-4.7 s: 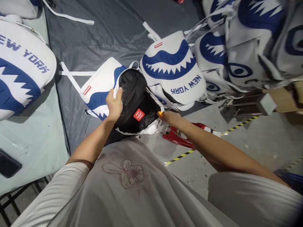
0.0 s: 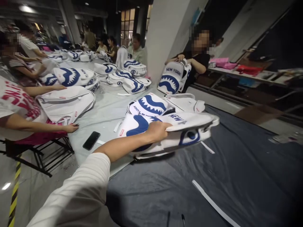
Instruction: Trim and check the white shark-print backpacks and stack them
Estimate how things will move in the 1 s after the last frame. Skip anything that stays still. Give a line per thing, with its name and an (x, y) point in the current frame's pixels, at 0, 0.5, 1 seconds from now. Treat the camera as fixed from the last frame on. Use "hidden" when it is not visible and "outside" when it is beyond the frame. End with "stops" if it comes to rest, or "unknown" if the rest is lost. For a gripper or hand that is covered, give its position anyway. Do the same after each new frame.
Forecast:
white shark-print backpack: (166, 134) (176, 220) (165, 222)

